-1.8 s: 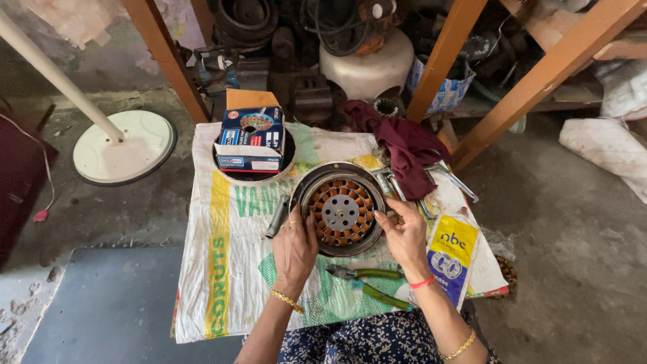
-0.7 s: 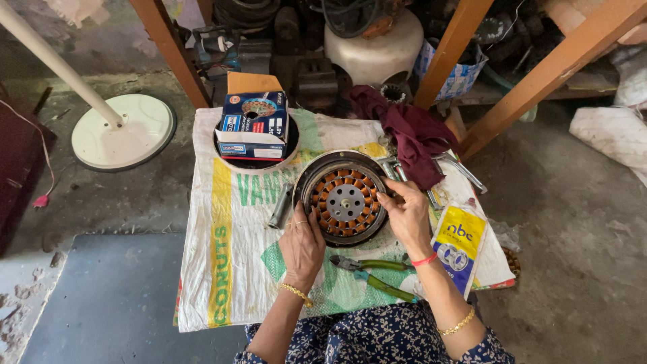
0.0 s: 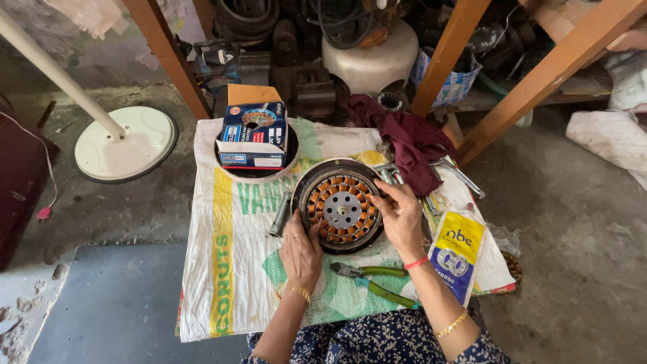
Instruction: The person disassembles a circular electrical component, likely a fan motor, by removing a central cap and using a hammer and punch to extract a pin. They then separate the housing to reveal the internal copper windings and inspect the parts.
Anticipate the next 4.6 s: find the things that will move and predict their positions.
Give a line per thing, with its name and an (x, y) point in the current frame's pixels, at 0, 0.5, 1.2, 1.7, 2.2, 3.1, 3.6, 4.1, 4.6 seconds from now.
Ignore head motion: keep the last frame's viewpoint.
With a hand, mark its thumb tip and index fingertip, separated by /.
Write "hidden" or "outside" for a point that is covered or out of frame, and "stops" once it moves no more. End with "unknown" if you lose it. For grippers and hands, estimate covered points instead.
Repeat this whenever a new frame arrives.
round fan motor with copper windings: (341, 207) (342, 208) (355, 204) (349, 203) (355, 203) (349, 188) stops
left hand: (315, 224)/(297, 210) (318, 232)/(301, 209) (315, 207)/(322, 214) (309, 206)/(318, 214) (365, 153)/(345, 169) (381, 152)/(358, 142) (370, 151)/(353, 143) stops
right hand: (372, 197)/(377, 181) (362, 247)/(383, 192) (371, 222)/(397, 191) (363, 212)/(364, 205) (366, 208)/(372, 214) (363, 204)/(366, 199) (391, 196)/(376, 235) (403, 201)/(394, 228) (372, 205)/(378, 199)

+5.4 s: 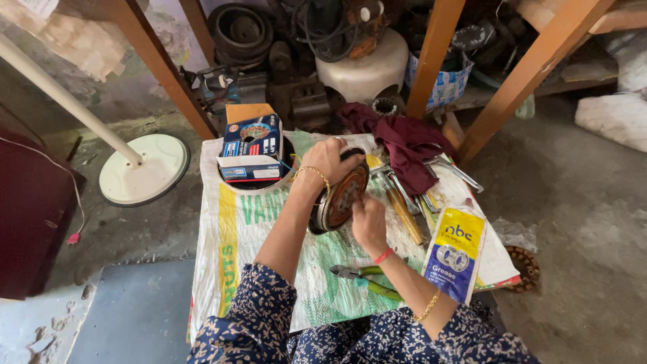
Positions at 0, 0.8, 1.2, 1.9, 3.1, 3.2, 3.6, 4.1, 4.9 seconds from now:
round fan motor with copper windings: (340, 192) (343, 193) (343, 194) (347, 193) (348, 194) (346, 194) (348, 195) (348, 195) (347, 218)
left hand: (363, 157)/(342, 146) (367, 159)/(349, 149) (369, 162)/(353, 150) (372, 162)/(355, 150) (372, 162)/(354, 149) (371, 161)/(355, 148) (373, 160)/(358, 147) (372, 161)/(357, 149) (394, 201)/(391, 201)
right hand: (356, 195)/(349, 205) (396, 188)/(385, 214) (386, 193)/(379, 217) (357, 208)/(363, 205) (359, 196)/(360, 213) (368, 195)/(363, 224) (398, 193)/(383, 219) (390, 198)/(381, 222) (375, 223)/(379, 202)

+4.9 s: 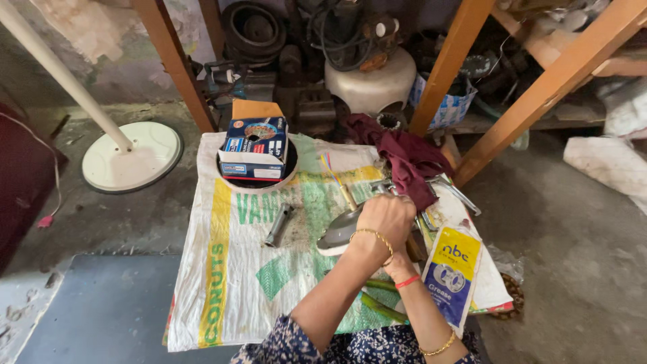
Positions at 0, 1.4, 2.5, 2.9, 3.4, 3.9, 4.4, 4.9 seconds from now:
round fan motor with copper windings: (349, 227) (339, 203) (332, 193) stops
maroon cloth: (407, 157) (407, 157) (407, 157) (407, 157) (415, 146) (336, 181) (385, 215) (354, 237)
left hand: (402, 215)/(399, 215) (363, 181)/(347, 163) (310, 167)/(284, 165) (321, 211)/(289, 188) (328, 221)/(303, 194) (355, 182)/(337, 152) (351, 245)/(375, 201) (336, 249)/(328, 233)
right hand: (374, 236)/(380, 216) (350, 226)/(355, 201) (353, 216)/(360, 199) (389, 178)/(395, 184) (441, 126)/(438, 123) (360, 182)/(356, 172) (411, 224)/(413, 199) (352, 266)/(357, 217)

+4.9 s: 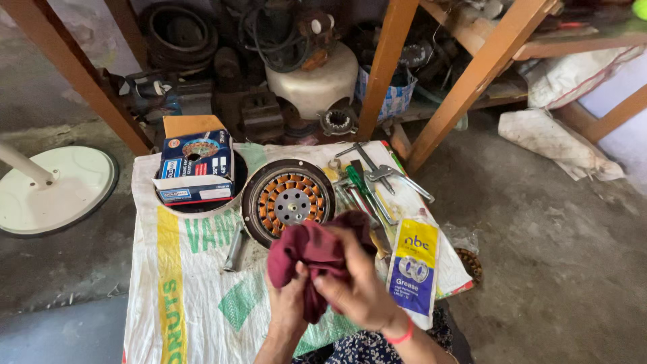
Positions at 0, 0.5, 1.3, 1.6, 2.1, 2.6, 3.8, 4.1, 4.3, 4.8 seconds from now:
maroon cloth: (315, 258) (317, 233) (296, 147) stops
short metal tube: (235, 247) (235, 247) (235, 247) (235, 247) (235, 247) (224, 269) (251, 267) (316, 247) (357, 231) (380, 221)
bunch of small screws: (336, 163) (336, 163) hidden hidden (373, 209) (337, 266) stops
left hand: (301, 264)/(291, 246) (288, 250)/(300, 228) (277, 243)/(253, 229) (279, 241)/(254, 226) (261, 246)/(250, 231) (251, 248)/(246, 238) (243, 264)/(255, 262) (285, 260)/(315, 248) (312, 251)/(336, 243) (227, 236)/(222, 234)
right hand: (316, 292)/(315, 235) (337, 239)/(329, 214) (334, 137)/(332, 141) (335, 169)/(335, 160) (373, 206)/(373, 202) (345, 241)/(352, 232) (344, 214)/(342, 218) (322, 257)/(328, 242) (346, 245)/(346, 240) (374, 237)/(386, 222)

